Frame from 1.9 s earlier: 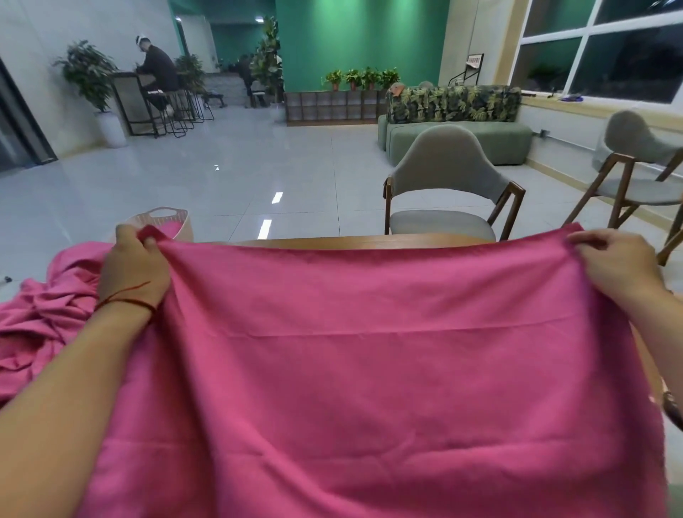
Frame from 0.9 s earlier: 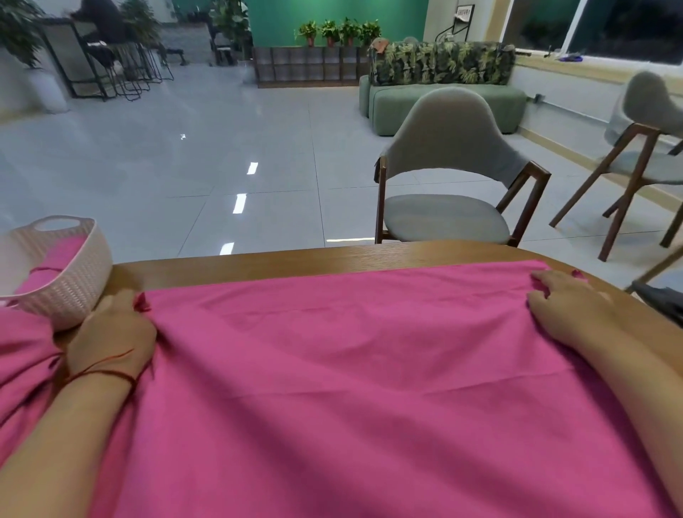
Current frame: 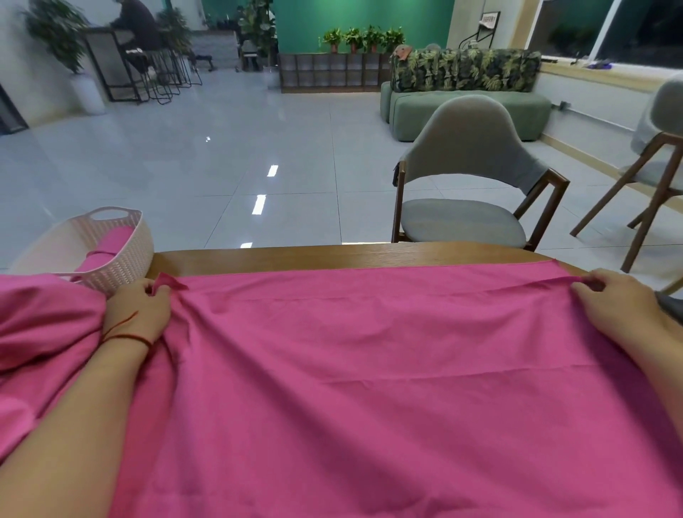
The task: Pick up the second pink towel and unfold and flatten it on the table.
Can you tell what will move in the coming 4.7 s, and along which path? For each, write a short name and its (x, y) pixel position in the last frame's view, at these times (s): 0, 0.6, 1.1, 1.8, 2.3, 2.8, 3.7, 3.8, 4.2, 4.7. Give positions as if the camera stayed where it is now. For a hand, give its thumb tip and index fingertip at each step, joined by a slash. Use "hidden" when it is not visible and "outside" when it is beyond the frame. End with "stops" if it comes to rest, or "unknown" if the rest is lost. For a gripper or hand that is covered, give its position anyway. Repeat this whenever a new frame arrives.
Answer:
pink towel: (390, 401) (377, 382) (368, 384) (370, 376) (364, 377) (372, 380) (430, 394) (433, 396) (426, 420) (433, 429)
left hand: (164, 286)/(162, 295) (154, 272)/(156, 272) (159, 279)/(158, 283) (313, 281)/(314, 277) (358, 301)/(356, 275) (537, 346)/(525, 317) (617, 351)/(611, 338) (658, 392)/(644, 371) outside/(669, 378) outside/(668, 379)
right hand: (578, 285)/(577, 287) (562, 248)/(563, 251) (555, 264)/(559, 270) (558, 264)/(559, 268) (541, 261)/(554, 256) (620, 350)/(627, 312) outside outside outside outside

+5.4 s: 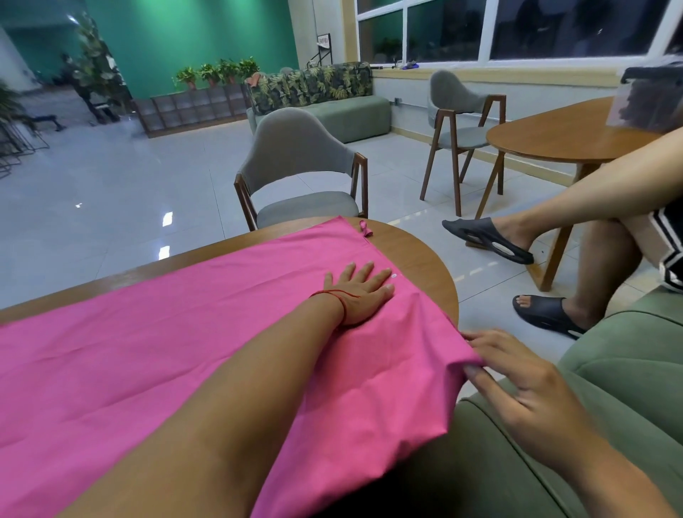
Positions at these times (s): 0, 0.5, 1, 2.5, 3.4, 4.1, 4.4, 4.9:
pink towel: (208, 352) (210, 351) (209, 356) (210, 359) (224, 366) (168, 400) (133, 418) (94, 433)
left hand: (391, 286)/(387, 268) (390, 285)/(387, 267) (392, 288)/(387, 268) (394, 290)/(389, 268) (202, 352)/(197, 333) outside outside outside
right hand: (466, 366)/(450, 357) (485, 329)/(476, 343) (475, 342)/(468, 358) (513, 364)/(499, 359) (274, 353)/(269, 326) (52, 418)/(109, 358) (46, 407)/(108, 339) outside/(0, 412)

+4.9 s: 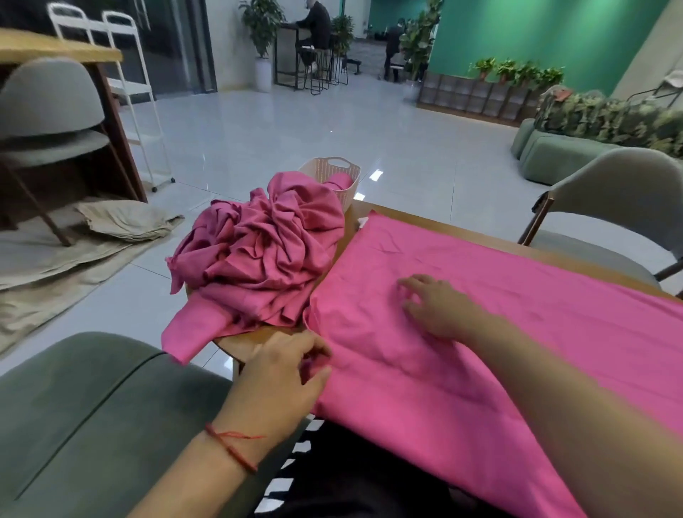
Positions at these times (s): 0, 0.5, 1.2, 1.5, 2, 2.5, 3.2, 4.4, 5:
pink towel: (507, 358) (497, 338) (507, 332) (513, 327) (513, 315) (515, 311) (512, 305) (511, 365) (503, 330)
left hand: (330, 375)/(331, 358) (310, 342)/(330, 328) (314, 313)/(329, 311) (311, 330)/(321, 322) (276, 397)/(282, 401) (279, 385)/(281, 397) (244, 404)/(235, 409) (437, 264)/(421, 250) (440, 237)/(427, 222)
right hand: (401, 295)/(393, 280) (354, 305)/(342, 301) (393, 290)/(389, 272) (393, 293)/(391, 272) (393, 297)/(391, 272) (393, 296)/(392, 272) (391, 297)/(392, 273) (614, 328)/(629, 318) (586, 278)/(601, 271)

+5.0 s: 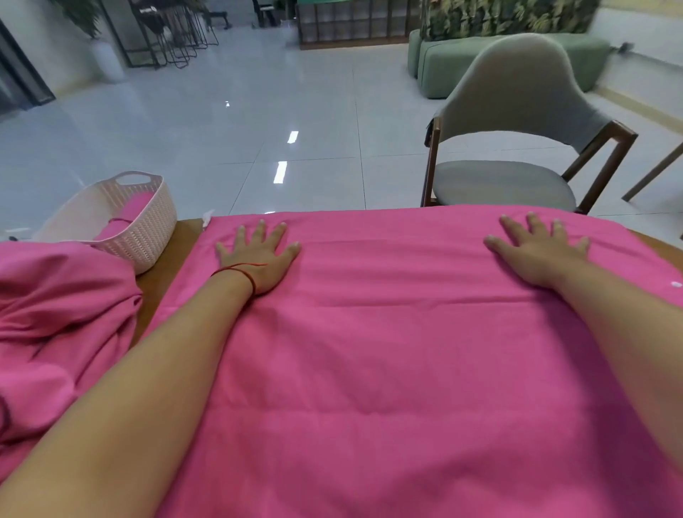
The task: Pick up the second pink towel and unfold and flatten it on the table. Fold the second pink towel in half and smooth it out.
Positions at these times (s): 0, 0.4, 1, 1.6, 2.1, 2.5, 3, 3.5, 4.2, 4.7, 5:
pink towel: (411, 336) (408, 340) (430, 391) (437, 386) (442, 376) (440, 370) (442, 416) (466, 466) outside (484, 508) (488, 502)
left hand: (299, 243)/(283, 222) (329, 268)/(315, 248) outside/(398, 459) (394, 433)/(379, 451) (401, 426)/(380, 444) (354, 387)/(372, 350) (355, 409)/(361, 359) outside outside outside outside
right hand: (487, 237)/(504, 216) (448, 263)/(453, 249) (495, 504)/(472, 430) (553, 470)/(543, 442) (489, 479)/(491, 459) outside outside outside outside outside outside

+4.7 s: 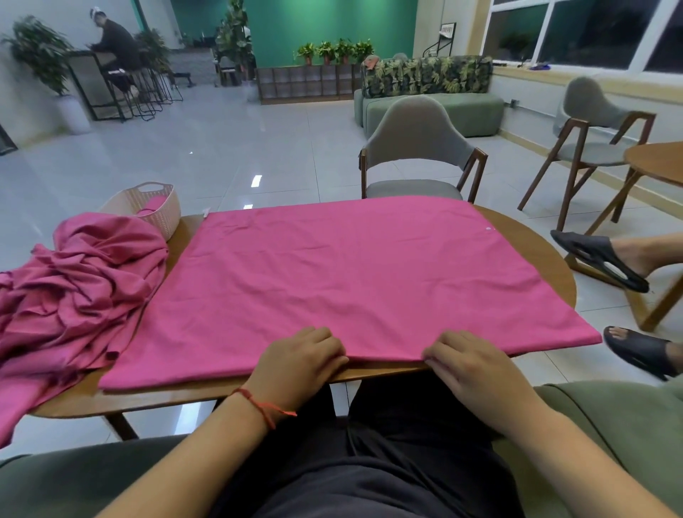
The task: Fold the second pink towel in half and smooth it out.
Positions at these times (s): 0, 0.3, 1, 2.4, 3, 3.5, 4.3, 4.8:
pink towel: (352, 278) (355, 279) (353, 282) (353, 251) (362, 276) (349, 331) (361, 320) (361, 313)
left hand: (344, 357)/(333, 357) (295, 369)/(286, 370) (255, 377)/(250, 357) (97, 287)/(116, 291) (50, 255)/(74, 270) (118, 229)/(127, 245) (178, 250)/(176, 261) (187, 256)/(184, 265)
right hand: (432, 361)/(432, 361) (480, 367)/(477, 358) (553, 349)/(539, 335) (602, 241)/(589, 248) (680, 214)/(665, 219) (589, 204)/(582, 209) (537, 233)/(534, 239) (535, 217)/(536, 225)

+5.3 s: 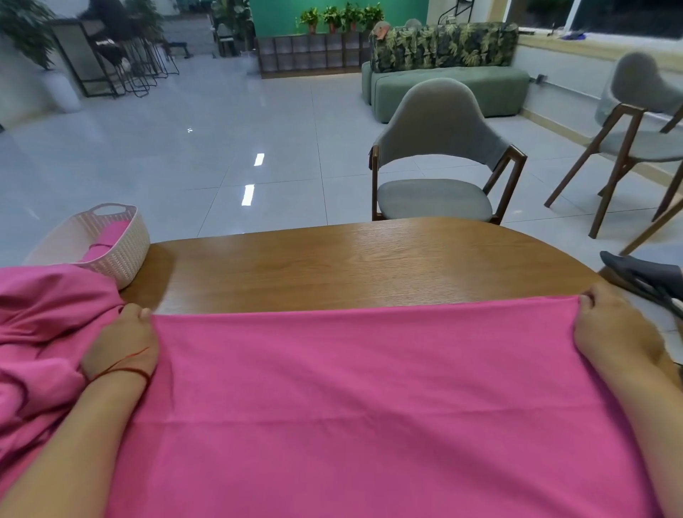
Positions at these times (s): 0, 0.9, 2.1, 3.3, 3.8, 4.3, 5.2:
pink towel: (368, 414) (370, 418) (366, 342) (361, 324) (363, 327) (363, 338) (363, 347)
left hand: (145, 312)/(141, 329) (145, 319)/(137, 325) (346, 290)/(341, 265) (336, 328)/(326, 298) (235, 358)/(229, 337) (395, 411)/(386, 404) (328, 424)/(319, 385)
right hand: (592, 295)/(587, 307) (581, 290)/(581, 295) (362, 288)/(364, 261) (372, 331)/(369, 300) (532, 353)/(529, 330) (415, 422)/(416, 409) (418, 446)/(405, 393)

